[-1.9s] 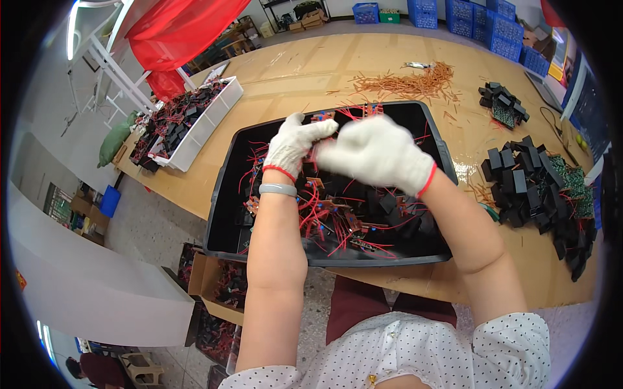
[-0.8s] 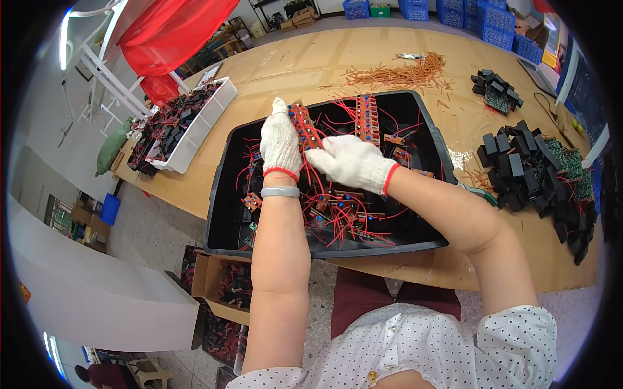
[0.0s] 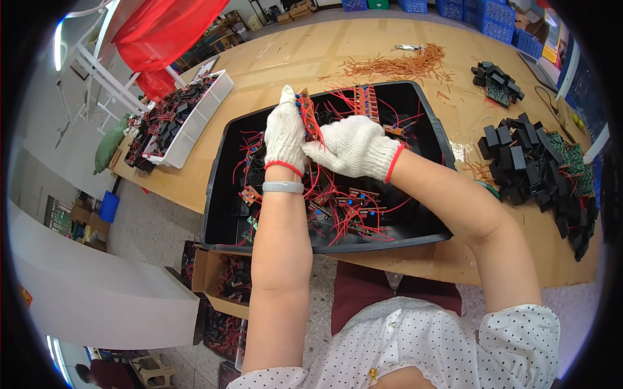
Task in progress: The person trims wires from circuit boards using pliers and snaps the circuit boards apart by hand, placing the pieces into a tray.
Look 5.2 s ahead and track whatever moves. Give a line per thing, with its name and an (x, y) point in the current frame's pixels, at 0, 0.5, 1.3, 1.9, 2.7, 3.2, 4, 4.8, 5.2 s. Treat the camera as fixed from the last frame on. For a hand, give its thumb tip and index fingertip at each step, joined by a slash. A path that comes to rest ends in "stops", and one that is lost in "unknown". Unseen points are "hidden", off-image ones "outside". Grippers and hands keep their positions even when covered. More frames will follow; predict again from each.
brown circuit board strip with red wires: (308, 117) (311, 111) (314, 112) (315, 128) (308, 128) (319, 125) (315, 122) (322, 113) (315, 122)
left hand: (281, 87)/(306, 109) (284, 83)/(308, 102) (292, 87)/(315, 101) (319, 94)/(314, 115) (289, 89)/(301, 103) (319, 105)/(318, 114) (319, 98)/(327, 104) (317, 89)/(312, 105) (318, 88)/(324, 110)
right hand: (303, 153)/(332, 149) (304, 141)/(336, 150) (307, 139)/(341, 141) (306, 145)/(334, 139) (311, 142)/(340, 130) (313, 136)/(329, 128) (313, 143)/(336, 132) (319, 122)/(327, 114) (311, 142)/(329, 137)

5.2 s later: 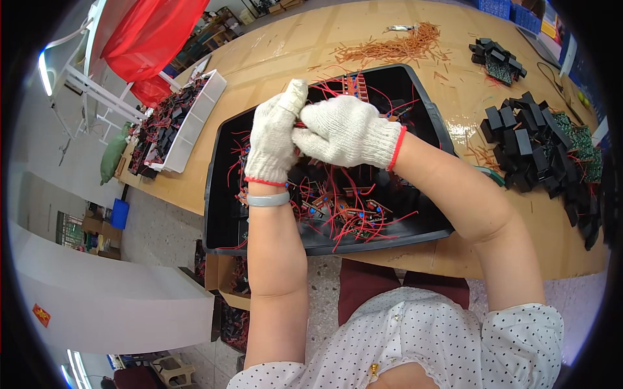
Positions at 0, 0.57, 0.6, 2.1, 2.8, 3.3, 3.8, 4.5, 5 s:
brown circuit board strip with red wires: (299, 119) (296, 119) (289, 130) hidden hidden hidden hidden hidden hidden
brown circuit board strip with red wires: (354, 88) (354, 88) (354, 88) (358, 108) (326, 75) (277, 117) (282, 135) (267, 153) (280, 160)
left hand: (299, 83)/(308, 105) (295, 107)/(286, 117) (295, 108)/(284, 114) (277, 115)/(250, 109) (280, 73)/(308, 87) (225, 92)/(237, 105) (227, 103)/(241, 120) (237, 105)/(243, 123) (259, 103)/(258, 124)
right hand: (296, 141)/(317, 132) (295, 122)/(316, 121) (300, 112)/(319, 114) (353, 86)/(364, 99) (341, 62)/(340, 66) (314, 146)/(323, 141) (309, 113)/(324, 128) (288, 175)/(316, 165) (314, 190)/(329, 177)

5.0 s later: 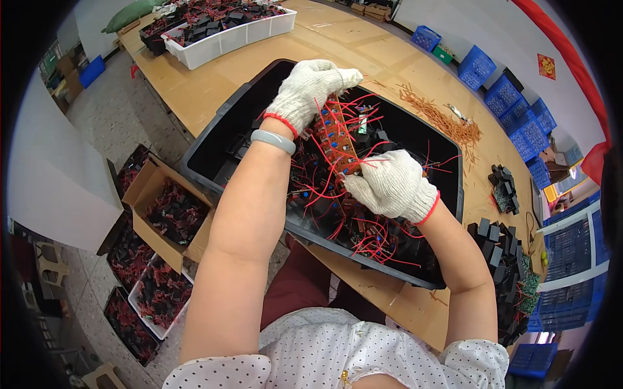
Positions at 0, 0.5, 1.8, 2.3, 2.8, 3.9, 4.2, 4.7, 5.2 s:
brown circuit board strip with red wires: (336, 139) (334, 131) (339, 135) (328, 156) (371, 159) (341, 137) (342, 135) (336, 141) (347, 142)
left hand: (361, 79)/(339, 93) (350, 70)/(332, 85) (364, 87)/(346, 99) (377, 104)/(368, 115) (416, 126)/(395, 125) (349, 57)/(340, 85) (358, 65)/(345, 89) (366, 71)/(350, 92) (379, 82)/(361, 102)
right hand: (345, 188)/(362, 186) (342, 166)/(355, 167) (337, 187)/(356, 183) (386, 139)/(386, 142) (416, 132)/(414, 127) (364, 155)/(375, 161) (338, 167)/(359, 177) (337, 176)/(369, 178) (333, 167)/(363, 168)

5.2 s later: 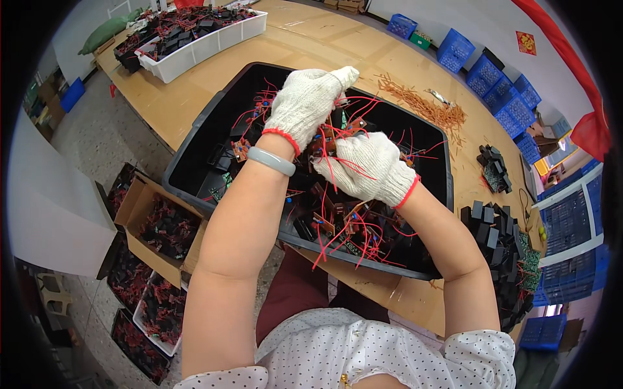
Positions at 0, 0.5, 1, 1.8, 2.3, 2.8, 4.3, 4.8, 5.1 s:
brown circuit board strip with red wires: (326, 139) (322, 140) (328, 135) (339, 134) (340, 126) (363, 131) (363, 113) (358, 112) (367, 122)
left hand: (352, 75)/(336, 97) (360, 75)/(344, 96) (359, 83)/(344, 101) (383, 100)/(367, 114) (363, 101)/(348, 117) (380, 118)/(369, 131) (367, 96)/(365, 104) (368, 95)/(361, 110) (376, 108)/(368, 119)
right hand: (314, 167)/(346, 163) (316, 174)/(350, 169) (316, 160)/(339, 153) (318, 156)/(345, 149) (343, 138)/(349, 135) (348, 145)/(349, 143) (355, 121)/(364, 124) (349, 125)/(355, 132) (349, 131)/(348, 130)

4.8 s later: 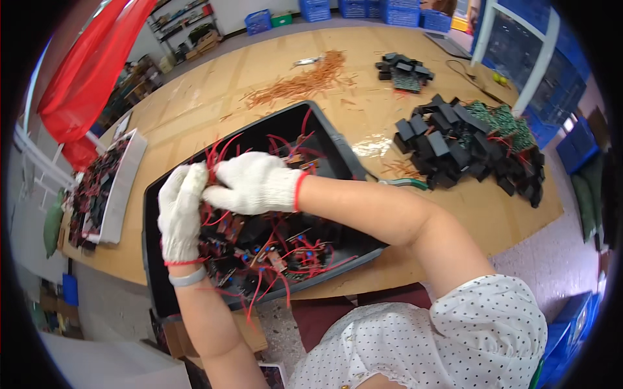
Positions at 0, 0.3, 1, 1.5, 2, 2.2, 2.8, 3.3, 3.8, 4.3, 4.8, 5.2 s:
brown circuit board strip with red wires: (210, 178) (222, 178) (217, 194) (217, 194) (220, 193) (224, 193) (210, 192) hidden hidden hidden hidden hidden
bunch of small circuit boards with red wires: (273, 256) (273, 256) (273, 256) (273, 256) (273, 256) (273, 256) (273, 256) (273, 256) (234, 257) (228, 263) (215, 253) (215, 253)
left hand: (198, 165)/(210, 175) (211, 169)/(219, 177) (208, 181)/(216, 184) (208, 185)/(215, 185) (212, 175)/(220, 178) (214, 175)/(221, 176) (197, 170)/(202, 171) (295, 251)/(284, 195) (220, 248)/(222, 214) (203, 235)/(204, 196) (295, 161)/(283, 117) (379, 180)/(368, 145)
right hand: (211, 195)/(231, 185) (214, 200)/(225, 188) (211, 223)/(230, 203) (215, 227)/(220, 212) (214, 226)/(226, 204) (215, 222)/(231, 200) (216, 215)/(222, 198) (244, 122)/(255, 127) (245, 132)/(257, 132) (262, 104)/(273, 109) (496, 100)/(497, 106) (481, 114)/(488, 117)

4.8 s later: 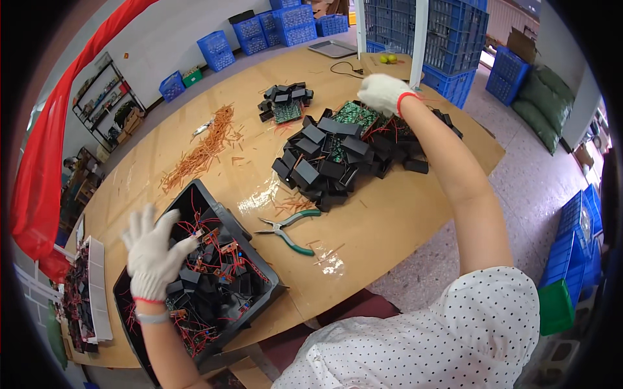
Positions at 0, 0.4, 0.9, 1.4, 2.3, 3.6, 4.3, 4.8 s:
large wired circuit board panel with green underside: (356, 117) (351, 115) (268, 144) (215, 182) (282, 197) (236, 168) stops
green-handled pliers: (280, 228) (280, 228) (280, 228) (280, 228) (280, 228) (280, 228) (295, 218) (321, 200)
left hand: (185, 245)/(165, 215) (252, 235)/(235, 209) (232, 195)/(225, 179) (222, 189)/(220, 180) (283, 176)/(281, 189) (201, 156)/(207, 157) (203, 158)/(209, 158) (210, 153)/(213, 158)
right hand: (361, 91)/(369, 95) (350, 114)/(363, 111) (269, 130)/(273, 107) (255, 153)/(249, 146) (303, 217)/(291, 207) (305, 245)/(307, 206) (314, 216)/(299, 225) (330, 237)/(321, 198)

